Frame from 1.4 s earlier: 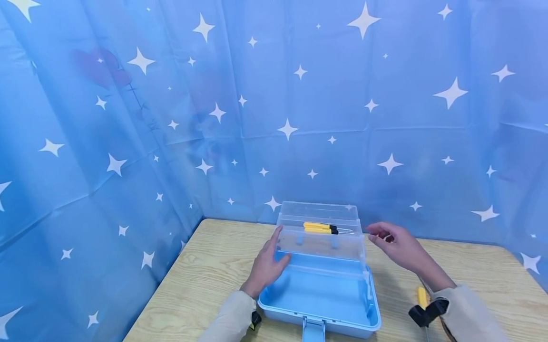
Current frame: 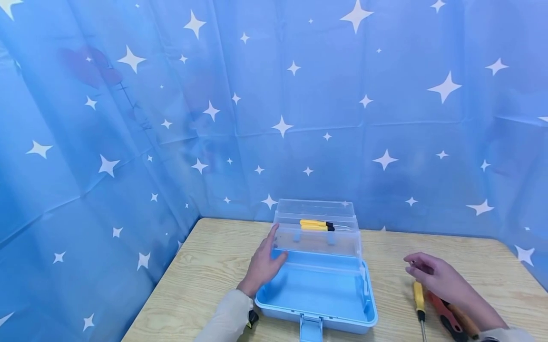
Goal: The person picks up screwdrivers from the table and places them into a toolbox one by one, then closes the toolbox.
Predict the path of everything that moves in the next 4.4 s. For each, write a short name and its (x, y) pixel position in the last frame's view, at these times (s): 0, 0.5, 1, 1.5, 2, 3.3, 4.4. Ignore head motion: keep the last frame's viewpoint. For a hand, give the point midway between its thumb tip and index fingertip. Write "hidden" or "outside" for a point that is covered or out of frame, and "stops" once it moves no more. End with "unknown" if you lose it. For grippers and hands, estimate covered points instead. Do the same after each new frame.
yellow-handled screwdriver: (420, 304) (420, 304) (421, 304) (418, 304) (418, 304) (418, 302) (409, 288)
right hand: (412, 265) (423, 272) (421, 274) (415, 272) (407, 284) (407, 283) (401, 269)

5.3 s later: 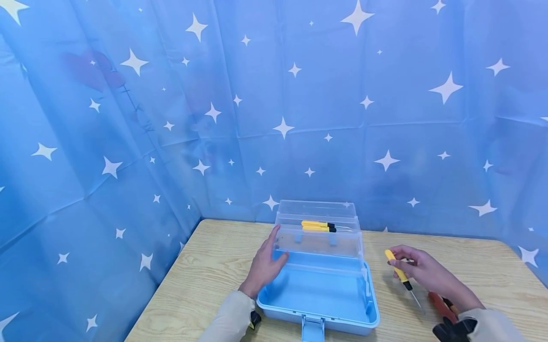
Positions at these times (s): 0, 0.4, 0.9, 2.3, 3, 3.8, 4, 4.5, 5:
yellow-handled screwdriver: (402, 276) (399, 268) (395, 260) (382, 240) (363, 224) (344, 213) (338, 212) (329, 210) (323, 209)
right hand: (396, 258) (392, 249) (389, 240) (374, 222) (361, 219) (344, 212) (339, 211) (329, 209) (324, 208)

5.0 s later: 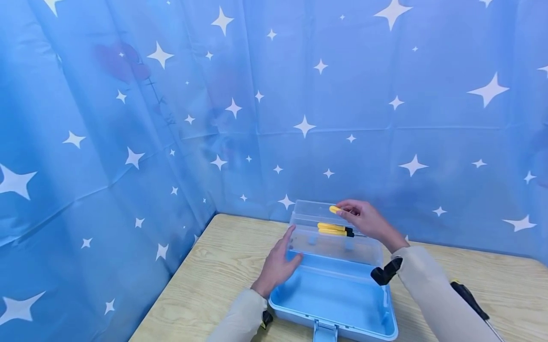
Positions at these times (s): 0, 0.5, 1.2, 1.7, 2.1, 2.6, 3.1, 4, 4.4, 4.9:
yellow-handled screwdriver: (342, 213) (336, 213) (335, 214) (335, 215) (334, 217) (335, 218) (337, 219) (335, 224) (333, 223) (338, 227)

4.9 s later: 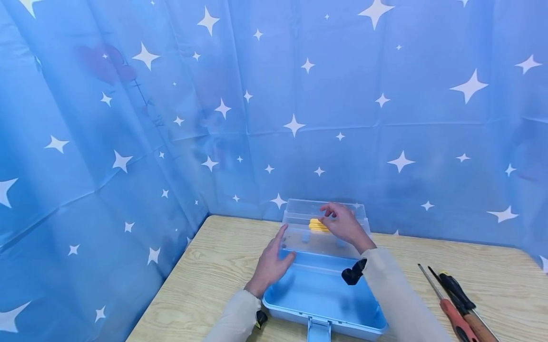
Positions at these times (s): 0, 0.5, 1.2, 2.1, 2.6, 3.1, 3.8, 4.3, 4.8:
right hand: (326, 215) (325, 215) (327, 214) (344, 214) (359, 214) (382, 219) (420, 236) (446, 251) (466, 263)

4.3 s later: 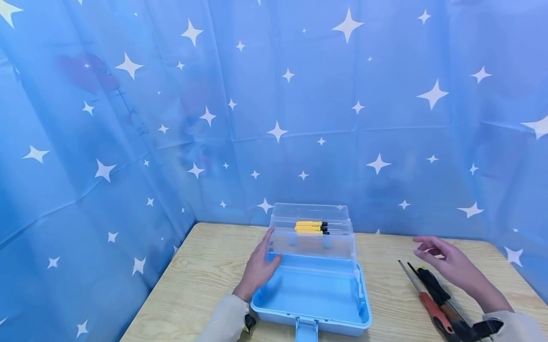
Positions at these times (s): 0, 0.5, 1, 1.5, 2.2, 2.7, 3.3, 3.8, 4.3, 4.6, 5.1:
black screwdriver with yellow cap: (437, 287) (437, 287) (437, 287) (437, 287) (437, 287) (438, 287) (442, 283) (442, 279) (443, 274) (438, 270) (432, 265)
right hand: (421, 245) (439, 256) (441, 264) (436, 270) (434, 272) (435, 271) (438, 267) (440, 263) (441, 260) (435, 257) (430, 251)

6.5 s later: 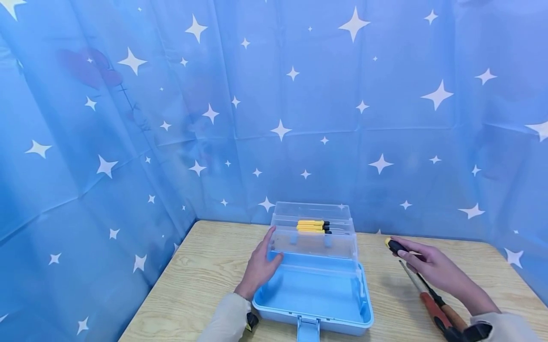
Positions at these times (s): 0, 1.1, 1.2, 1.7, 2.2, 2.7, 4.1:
black screwdriver with yellow cap: (407, 255) (379, 251) (374, 250) (356, 249) (341, 251) (326, 257) (298, 278)
right hand: (404, 245) (372, 243) (369, 244) (353, 244) (337, 247) (320, 255) (292, 277)

